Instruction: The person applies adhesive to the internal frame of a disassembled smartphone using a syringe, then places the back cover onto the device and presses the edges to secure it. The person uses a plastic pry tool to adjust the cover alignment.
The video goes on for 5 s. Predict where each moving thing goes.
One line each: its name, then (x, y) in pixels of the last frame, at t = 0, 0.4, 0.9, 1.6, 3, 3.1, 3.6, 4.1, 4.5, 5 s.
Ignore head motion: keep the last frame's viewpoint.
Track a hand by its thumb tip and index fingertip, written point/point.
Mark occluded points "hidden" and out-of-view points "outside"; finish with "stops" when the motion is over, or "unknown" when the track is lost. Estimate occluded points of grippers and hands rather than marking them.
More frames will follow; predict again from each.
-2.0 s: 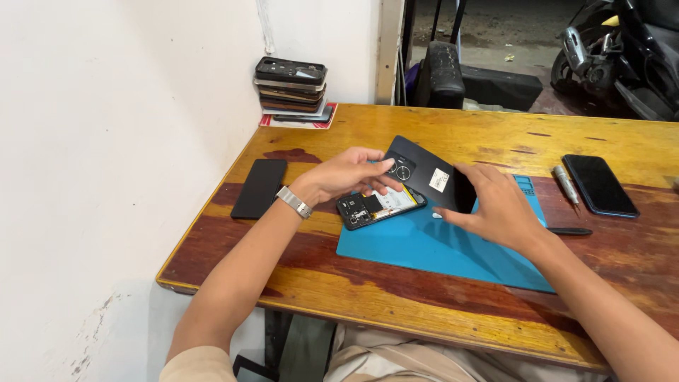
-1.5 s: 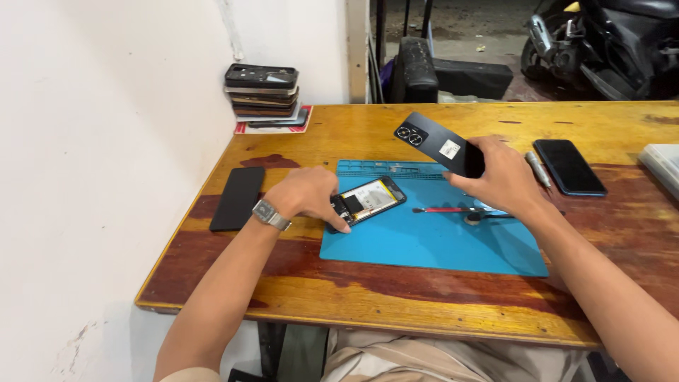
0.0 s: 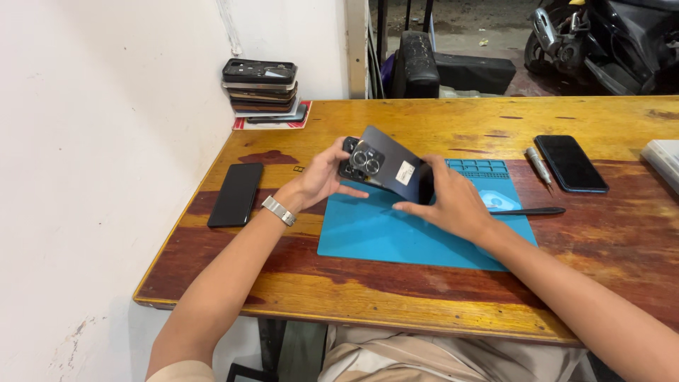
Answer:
dark phone back cover with white sticker: (393, 167) (389, 177) (396, 160) (399, 162) (405, 176) (407, 176) (415, 179) (415, 180) (413, 187) (402, 178)
opened smartphone body: (377, 184) (389, 179) (396, 162) (399, 164) (405, 171) (407, 170) (415, 181) (415, 183) (413, 190) (402, 181)
left hand: (351, 147)/(364, 140) (365, 152)/(374, 149) (361, 147)/(371, 135) (378, 160)/(376, 137) (387, 177)/(395, 160) (390, 175)/(397, 155) (399, 174)/(402, 170) (392, 204)/(409, 167) (375, 195)/(409, 178) (371, 189)/(396, 167)
right hand: (398, 210)/(425, 159) (398, 218)/(422, 160) (426, 170)/(432, 159) (429, 170)/(421, 172) (426, 177)/(432, 171) (425, 175)/(434, 168) (447, 152)/(451, 158) (444, 159)/(441, 171) (449, 152)/(433, 175) (418, 200)/(407, 182)

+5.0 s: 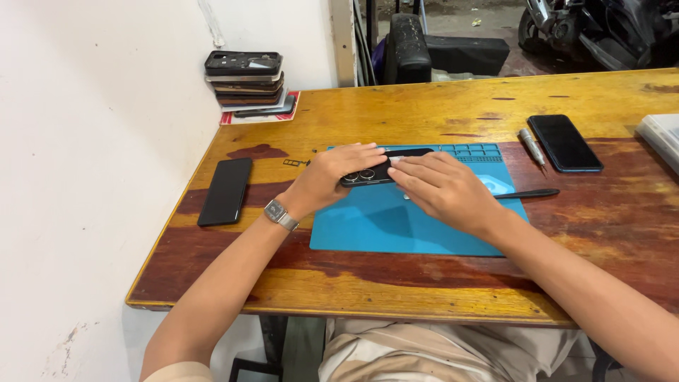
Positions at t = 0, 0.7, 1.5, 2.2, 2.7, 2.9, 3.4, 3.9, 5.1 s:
dark phone back cover with white sticker: (389, 167) (397, 167) (395, 170) (389, 179) (388, 182) (388, 174) (393, 175) (388, 203) (364, 160)
opened smartphone body: (389, 170) (397, 170) (395, 173) (389, 182) (388, 185) (388, 176) (393, 177) (388, 204) (364, 162)
left hand: (359, 180)/(383, 156) (366, 183)/(392, 167) (370, 183)/(394, 175) (374, 209)/(383, 140) (366, 200)/(380, 151) (366, 192)/(376, 145) (409, 204)/(384, 149) (404, 208)/(406, 201) (374, 147)/(373, 152)
right hand: (406, 188)/(393, 170) (427, 179)/(406, 148) (418, 193)/(402, 153) (418, 182)/(398, 145) (393, 216)/(403, 137) (412, 157)/(434, 125) (423, 146)/(417, 156) (423, 147)/(416, 179) (391, 196)/(392, 220)

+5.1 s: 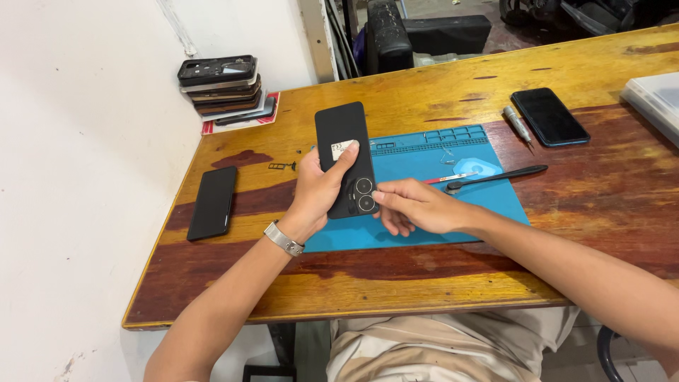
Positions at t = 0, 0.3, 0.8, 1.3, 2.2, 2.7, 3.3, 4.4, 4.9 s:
dark phone back cover with white sticker: (346, 159) (347, 159) (352, 165) (356, 170) (372, 184) (365, 191) (359, 199) (369, 202) (365, 200)
opened smartphone body: (346, 161) (347, 161) (354, 165) (358, 171) (372, 185) (365, 192) (359, 201) (369, 204) (365, 203)
thin red-handled pry tool: (440, 179) (440, 179) (440, 179) (440, 179) (440, 179) (440, 179) hidden (477, 155) (466, 155)
black cleaning brush: (498, 177) (498, 177) (498, 177) (498, 177) (498, 177) (498, 177) (498, 177) (529, 169) (511, 172)
left hand: (354, 146)/(354, 150) (350, 145)/(354, 147) (358, 155)/(362, 159) (368, 166)/(365, 166) (385, 179)/(385, 174) (382, 194)/(380, 185) (373, 207)/(342, 190) (378, 212)/(350, 192) (377, 206)/(359, 174)
right hand: (376, 194)/(380, 218) (378, 190)/(384, 214) (369, 207)/(381, 229) (372, 204)/(389, 224) (397, 148)/(410, 172) (405, 154)/(413, 176) (394, 178)/(407, 189) (414, 177)/(418, 169) (413, 205)/(397, 194)

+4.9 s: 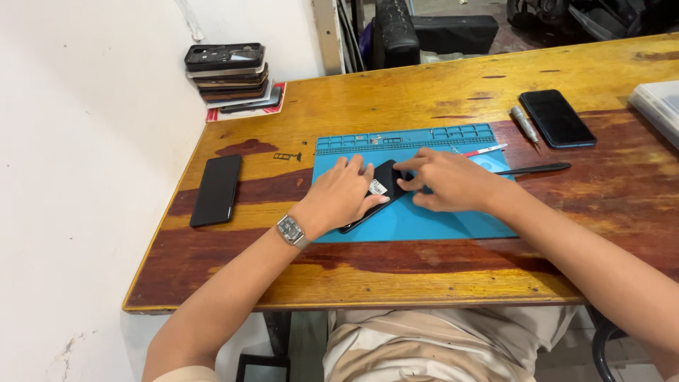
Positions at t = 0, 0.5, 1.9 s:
dark phone back cover with white sticker: (372, 194) (372, 197) (382, 204)
opened smartphone body: (372, 197) (372, 199) (383, 207)
left hand: (385, 200)/(368, 168) (383, 211)/(367, 183) (388, 226)/(393, 180)
right hand: (421, 201)/(405, 190) (407, 202)/(404, 190) (411, 223)/(402, 188)

